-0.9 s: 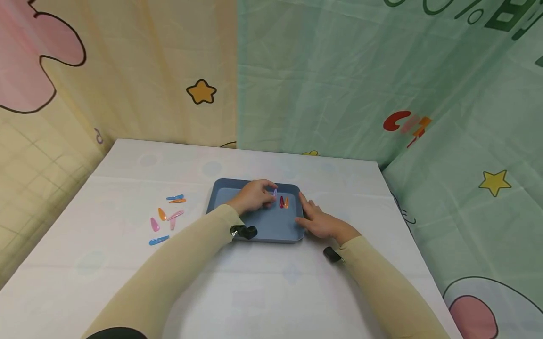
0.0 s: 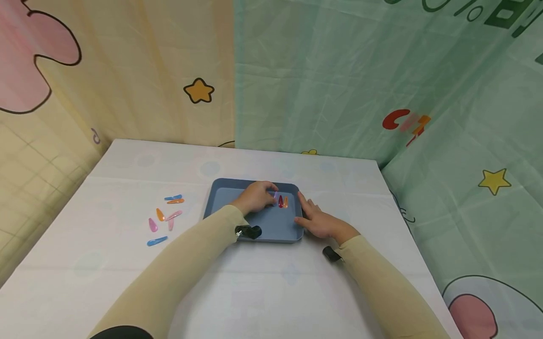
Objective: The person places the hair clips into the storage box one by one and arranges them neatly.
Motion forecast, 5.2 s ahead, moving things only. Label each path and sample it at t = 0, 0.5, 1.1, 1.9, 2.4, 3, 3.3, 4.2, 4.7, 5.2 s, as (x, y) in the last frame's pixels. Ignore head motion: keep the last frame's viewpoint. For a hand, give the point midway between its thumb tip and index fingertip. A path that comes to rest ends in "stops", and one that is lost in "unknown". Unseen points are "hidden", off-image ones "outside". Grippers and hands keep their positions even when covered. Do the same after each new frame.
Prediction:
left hand: (275, 197) (275, 199) (275, 200) (276, 200) (276, 201) (263, 188) (213, 181) (145, 229) (148, 229) (150, 225)

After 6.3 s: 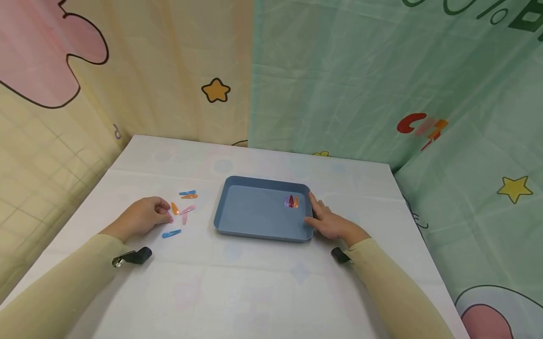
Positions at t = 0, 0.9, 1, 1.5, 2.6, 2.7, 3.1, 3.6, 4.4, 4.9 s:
bright pink hair clip: (168, 216) (167, 214) (167, 215) (167, 210) (218, 176) (224, 177) (245, 180) (258, 184) (270, 188) (275, 190)
left hand: (167, 216) (166, 216) (166, 216) (165, 210) (217, 178) (223, 177) (243, 181) (257, 184) (269, 187) (274, 189)

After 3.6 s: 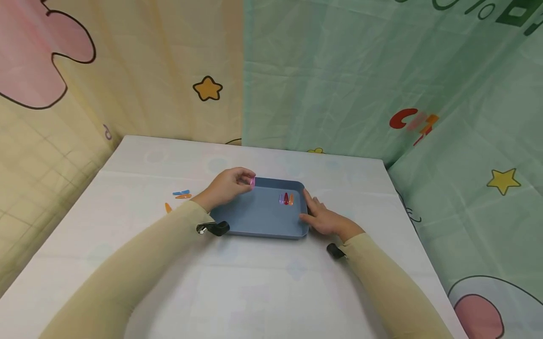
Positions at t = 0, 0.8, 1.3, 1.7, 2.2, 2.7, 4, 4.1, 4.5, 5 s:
bright pink hair clip: (252, 183) (264, 186) (269, 188) (272, 189) (274, 190) (275, 194) (278, 198) stops
left hand: (251, 182) (264, 185) (268, 187) (271, 188) (273, 189) (274, 193) (277, 198) stops

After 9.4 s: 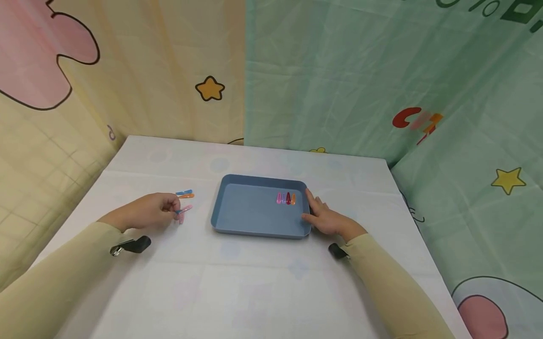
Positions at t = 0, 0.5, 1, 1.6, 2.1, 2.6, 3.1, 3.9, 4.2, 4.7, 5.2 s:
blue hair clip: (177, 213) (194, 196) (214, 184) (238, 178) (254, 181) (263, 184) (268, 188) (272, 192) stops
left hand: (172, 217) (186, 204) (208, 190) (236, 181) (252, 181) (262, 184) (267, 187) (271, 191) (273, 192) stops

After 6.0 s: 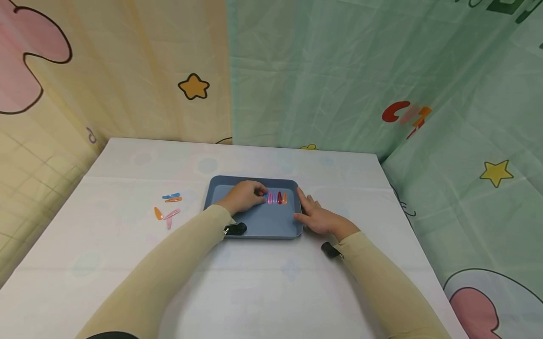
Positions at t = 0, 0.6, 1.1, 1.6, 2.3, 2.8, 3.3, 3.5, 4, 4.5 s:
left hand: (264, 197) (265, 197) (265, 198) (265, 197) (265, 198) (263, 190) (221, 172) (191, 176) (152, 200) (152, 211)

